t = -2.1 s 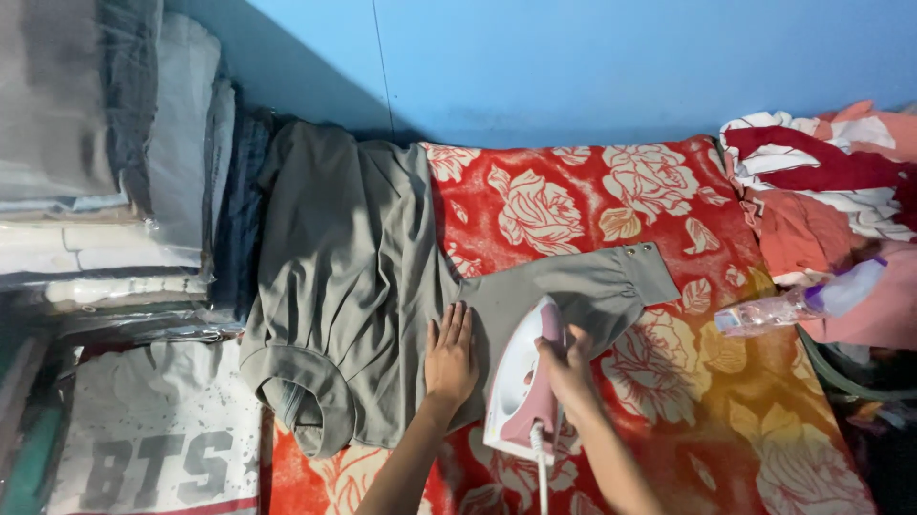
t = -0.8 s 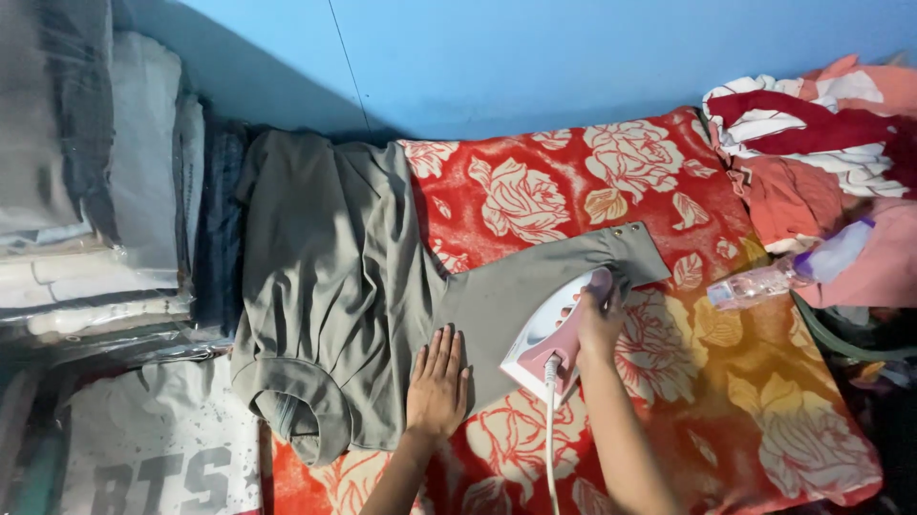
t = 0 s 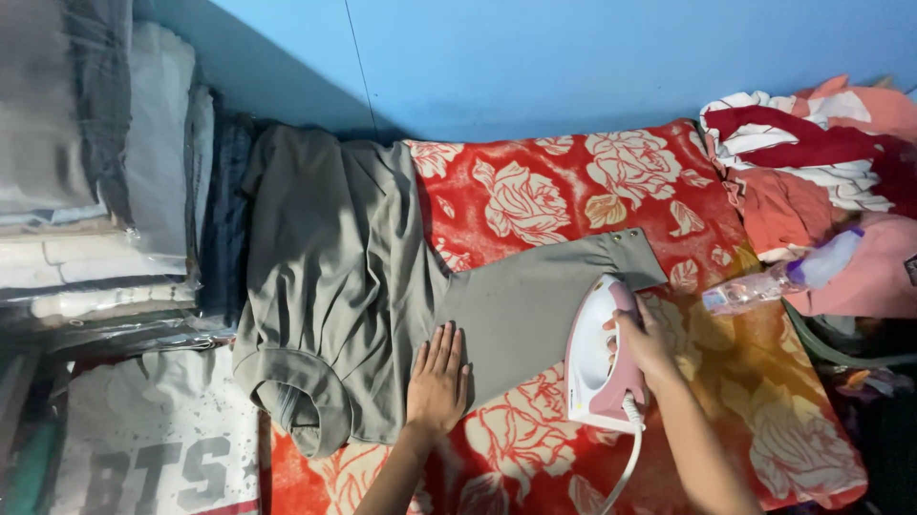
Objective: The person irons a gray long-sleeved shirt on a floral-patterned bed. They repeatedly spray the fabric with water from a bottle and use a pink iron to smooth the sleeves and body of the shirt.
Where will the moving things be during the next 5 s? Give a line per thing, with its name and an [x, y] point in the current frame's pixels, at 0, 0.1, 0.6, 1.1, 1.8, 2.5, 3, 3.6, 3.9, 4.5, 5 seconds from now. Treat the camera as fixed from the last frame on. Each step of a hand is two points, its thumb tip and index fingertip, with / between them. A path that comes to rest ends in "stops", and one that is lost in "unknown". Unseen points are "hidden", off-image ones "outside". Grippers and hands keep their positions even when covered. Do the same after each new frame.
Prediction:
pink and white iron: [605, 358] [606, 367] [652, 375] [652, 391] [674, 311] [680, 313] [578, 335] [592, 323] [586, 330] [551, 336] [553, 333]
left hand: [465, 367]/[458, 330] [465, 366]/[458, 329] [466, 366]/[459, 329] [464, 366]/[457, 330] [470, 378]/[452, 335] [473, 377]/[450, 333] [473, 377]/[448, 333] [472, 376]/[445, 332] [472, 378]/[445, 332] [472, 377]/[446, 333] [458, 415]/[441, 401]
right hand: [617, 317]/[618, 292] [615, 328]/[621, 298] [647, 341]/[648, 307] [643, 360]/[637, 322] [660, 271]/[670, 254] [670, 277]/[675, 258] [559, 307]/[559, 274] [572, 294]/[577, 265] [566, 308]/[566, 275] [527, 320]/[516, 285] [528, 319]/[522, 285]

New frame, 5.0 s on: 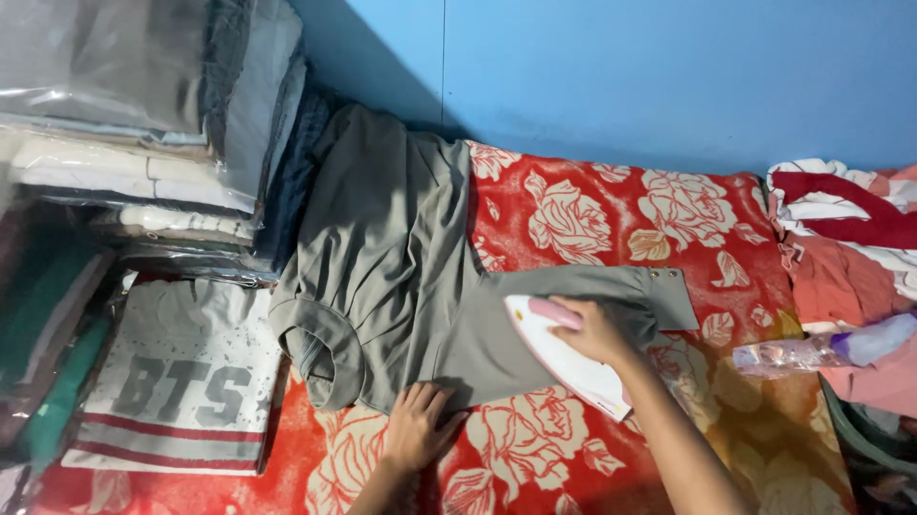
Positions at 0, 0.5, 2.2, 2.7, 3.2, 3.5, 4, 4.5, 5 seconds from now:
pink and white iron: [570, 352] [552, 393] [732, 430] stops
gray long-sleeved shirt: [427, 278] [418, 282] [584, 252] [573, 268] [577, 267] [580, 265] [577, 261] stops
clear spray bottle with purple nozzle: [827, 349] [827, 349] [827, 349] [827, 349] [827, 349] [827, 349] [812, 397] [637, 479] [844, 333]
left hand: [465, 407]/[451, 390] [442, 434]/[432, 412] [653, 329]/[665, 300] [458, 388]/[442, 379] [436, 382]/[416, 389] [419, 379]/[411, 414] [420, 386]/[402, 384] [413, 383]/[405, 381] [423, 383]/[404, 389]
right hand: [550, 332]/[550, 299] [540, 391]/[526, 350] unknown

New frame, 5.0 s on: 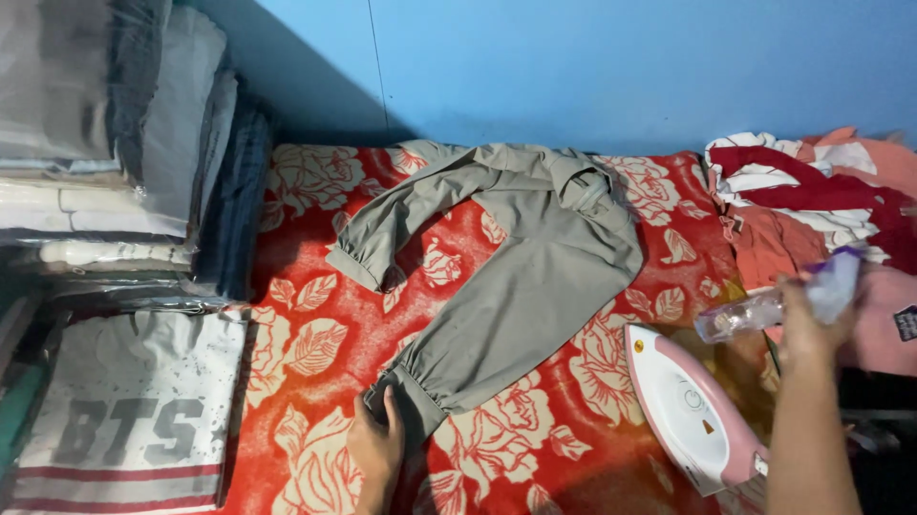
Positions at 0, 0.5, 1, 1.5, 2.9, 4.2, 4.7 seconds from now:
pink and white iron: [692, 406] [688, 410] [570, 281] [563, 283] [564, 344] [541, 349] [535, 369]
clear spray bottle with purple nozzle: [785, 305] [765, 314] stops
right hand: [784, 277]/[824, 267] [682, 350]/[695, 375] [534, 252]/[567, 256] [526, 264]/[559, 266] [537, 344]/[568, 351] [505, 342]/[528, 346] [511, 371]/[527, 382]

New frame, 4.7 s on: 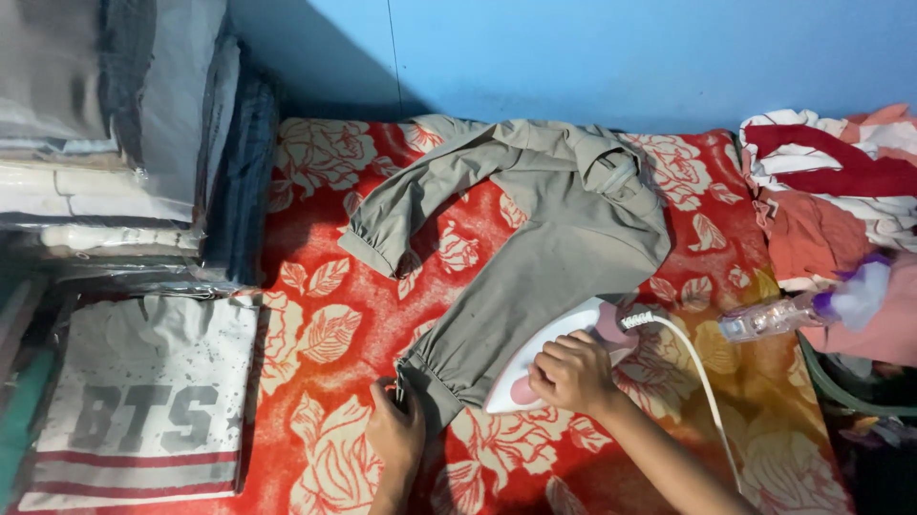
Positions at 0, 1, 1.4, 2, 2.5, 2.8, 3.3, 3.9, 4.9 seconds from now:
pink and white iron: [559, 360] [618, 291] [622, 286] [587, 294] [540, 318] [537, 314] [526, 326] [559, 300] [599, 274]
right hand: [533, 362]/[550, 374] [602, 263]/[607, 277] [606, 260]/[610, 270] [569, 282]/[576, 293] [514, 315]/[523, 324] [510, 305]/[520, 319] [495, 323]/[512, 333] [531, 288]/[544, 297] [557, 252]/[580, 249]

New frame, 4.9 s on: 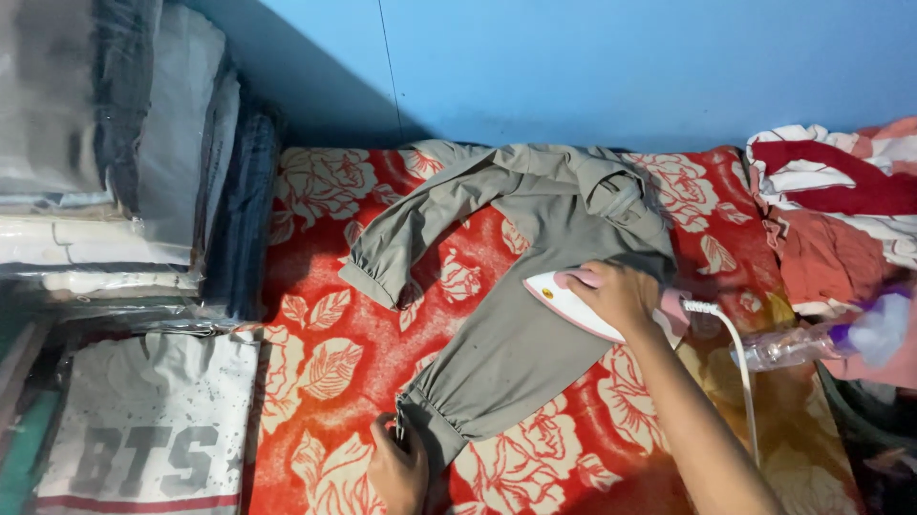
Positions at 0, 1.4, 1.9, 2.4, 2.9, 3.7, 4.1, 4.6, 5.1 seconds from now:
pink and white iron: [602, 302] [524, 317] [500, 337] [527, 320] [582, 295] [543, 337] [528, 342] [520, 349] [519, 347]
right hand: [559, 280]/[582, 276] [480, 335]/[495, 314] [454, 370]/[469, 346] [481, 345]/[495, 320] [536, 292]/[561, 274] [502, 368]/[515, 344] [483, 360]/[501, 345] [473, 373]/[491, 350] [464, 356]/[492, 342]

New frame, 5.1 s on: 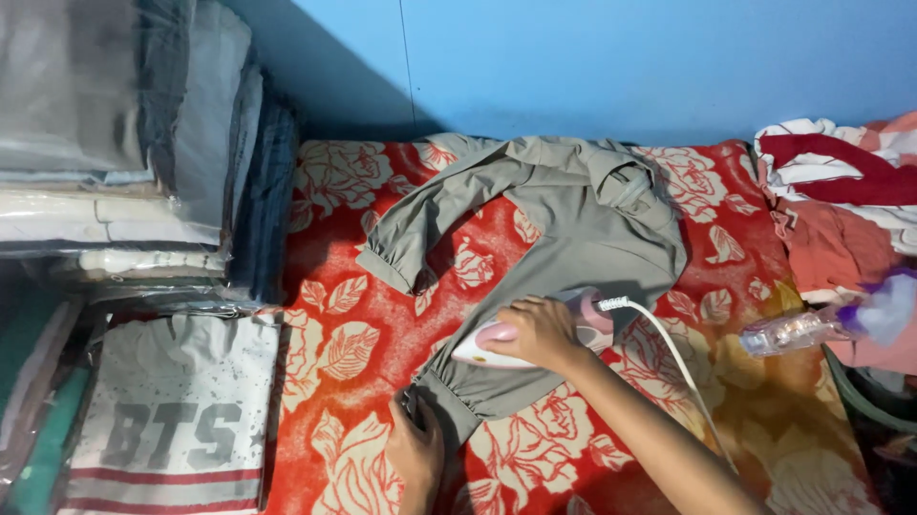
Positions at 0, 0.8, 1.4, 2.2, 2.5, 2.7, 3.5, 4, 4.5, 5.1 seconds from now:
pink and white iron: [533, 332] [616, 288] [590, 294] [569, 313] [555, 319] [551, 321] [575, 300] [588, 325] [642, 311] [638, 314]
right hand: [479, 342]/[507, 328] [575, 260]/[607, 253] [544, 285]/[566, 261] [523, 328]/[537, 298] [513, 338]/[520, 301] [507, 332]/[517, 299] [529, 300]/[550, 269] [544, 330]/[560, 301] [603, 307]/[623, 281] [598, 290]/[630, 284]

